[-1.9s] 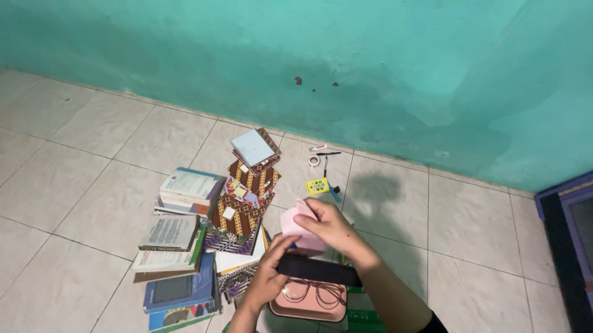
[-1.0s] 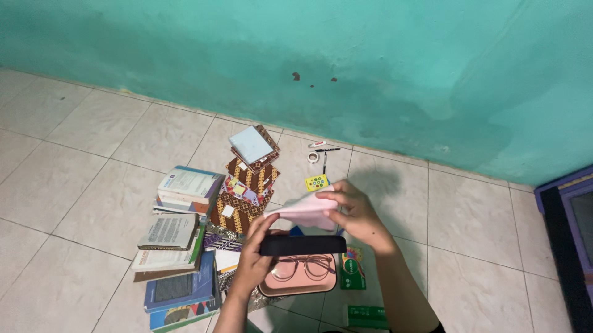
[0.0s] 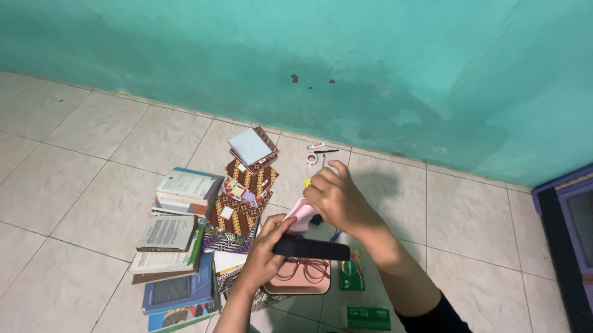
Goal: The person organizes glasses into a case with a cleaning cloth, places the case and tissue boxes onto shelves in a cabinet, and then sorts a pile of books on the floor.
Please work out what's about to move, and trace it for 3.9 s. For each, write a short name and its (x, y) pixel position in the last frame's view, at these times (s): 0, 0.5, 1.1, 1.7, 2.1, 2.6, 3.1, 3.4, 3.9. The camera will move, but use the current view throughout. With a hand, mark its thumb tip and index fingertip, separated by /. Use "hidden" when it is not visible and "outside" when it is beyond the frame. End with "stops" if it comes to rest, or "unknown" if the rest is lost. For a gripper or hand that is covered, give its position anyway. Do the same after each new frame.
black glasses case with glasses: (304, 264) (308, 264) (299, 261) (295, 252) (292, 245) (293, 249) (291, 248) (289, 248) (284, 249)
pink cleaning cloth: (299, 216) (296, 224) (324, 199) (347, 216) (297, 263) (292, 264) (292, 272) (286, 273) (282, 270)
left hand: (285, 248)/(295, 219) (286, 250)/(290, 218) (275, 243)/(277, 220) (268, 247)/(269, 225) (268, 246)/(267, 226) (266, 248)/(268, 228) (262, 244)/(259, 228) (262, 244)/(258, 229) (257, 245)/(250, 234)
right hand: (305, 202)/(311, 200) (308, 217)/(294, 197) (329, 194)/(325, 186) (352, 208)/(348, 202) (299, 253)/(293, 247) (313, 282)/(304, 275) (294, 291)/(288, 275) (290, 288)/(287, 273) (281, 296)/(277, 276)

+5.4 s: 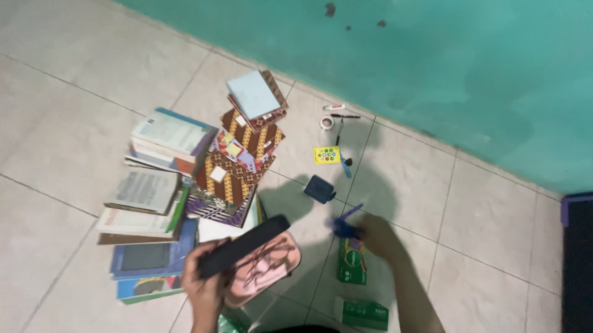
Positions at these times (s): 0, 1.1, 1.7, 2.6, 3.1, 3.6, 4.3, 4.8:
black glasses case with glasses: (254, 259) (327, 276) (343, 276) (345, 285) (327, 286) (306, 278) (323, 299) (325, 291)
blue cleaning cloth: (346, 229) (341, 315) (351, 325) (334, 328) (327, 319) (318, 307) (327, 325) hidden
left hand: (221, 261)/(212, 247) (290, 272)/(289, 252) (302, 267)/(305, 241) (314, 269)/(310, 247) (288, 266)/(285, 244) (254, 271)/(256, 246) (269, 329)/(282, 280) outside/(299, 306)
right hand: (360, 233)/(357, 232) (346, 306)/(349, 261) outside outside/(341, 332) outside/(347, 327) (336, 327)/(349, 305) (429, 271)/(343, 246) (426, 268)/(342, 249)

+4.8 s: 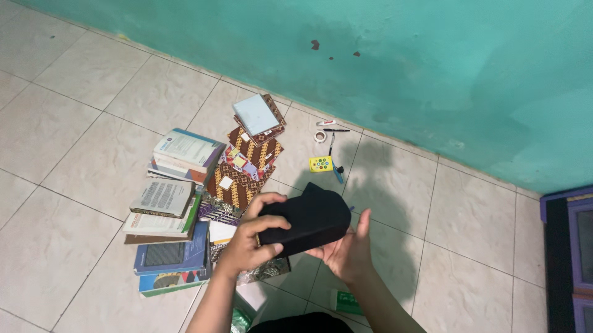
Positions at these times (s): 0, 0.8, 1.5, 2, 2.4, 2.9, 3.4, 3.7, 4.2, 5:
black glasses case with glasses: (304, 224) (301, 231) outside outside outside outside outside outside outside outside
left hand: (280, 250)/(286, 227) (276, 235)/(271, 213) outside outside outside outside outside unknown
right hand: (371, 210)/(318, 203) (346, 230)/(331, 209) outside/(376, 324) outside outside outside outside outside outside outside

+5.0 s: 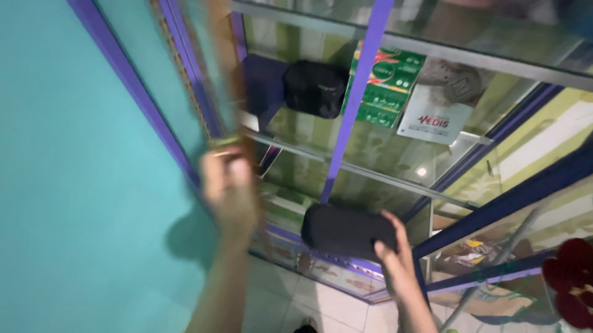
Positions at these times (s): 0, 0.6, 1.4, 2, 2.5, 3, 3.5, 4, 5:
black glasses case with glasses: (348, 232) (327, 185) (341, 182) (349, 186) (304, 187) stops
purple-framed glass cabinet door with red flowers: (218, 102) (155, 145) (192, 268) stops
left hand: (238, 167)/(236, 156) (202, 226)/(140, 232) (333, 191)/(340, 175) (336, 191)/(342, 179) (351, 301)/(351, 293) outside outside outside outside
right hand: (377, 246)/(383, 214) (345, 192)/(360, 178) (364, 181)/(375, 171) (363, 204)/(372, 180) outside outside outside outside outside

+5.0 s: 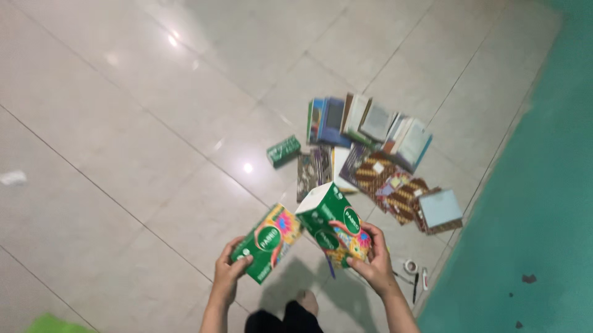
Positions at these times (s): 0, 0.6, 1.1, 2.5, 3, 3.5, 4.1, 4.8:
green Paseo tissue pack: (335, 225) (294, 289) outside hidden hidden hidden hidden hidden
green Paseo tissue pack: (267, 242) (280, 330) hidden hidden hidden hidden hidden hidden
left hand: (249, 257)/(245, 239) outside/(231, 330) outside unknown
right hand: (349, 260)/(362, 224) outside/(314, 294) outside unknown

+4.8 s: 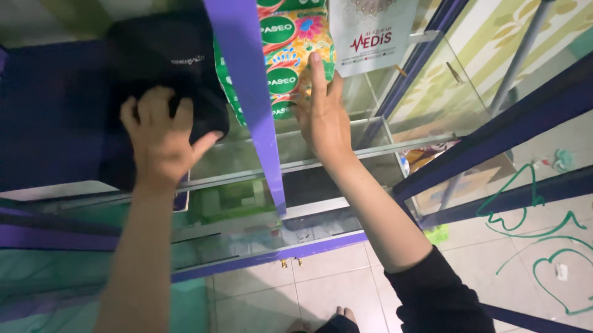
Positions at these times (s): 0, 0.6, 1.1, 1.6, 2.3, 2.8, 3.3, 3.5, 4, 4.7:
green Paseo tissue pack: (283, 79) (372, 106) hidden hidden hidden hidden hidden hidden hidden hidden
right hand: (298, 114)/(320, 58) (350, 192)/(360, 153) outside outside outside outside outside outside outside outside

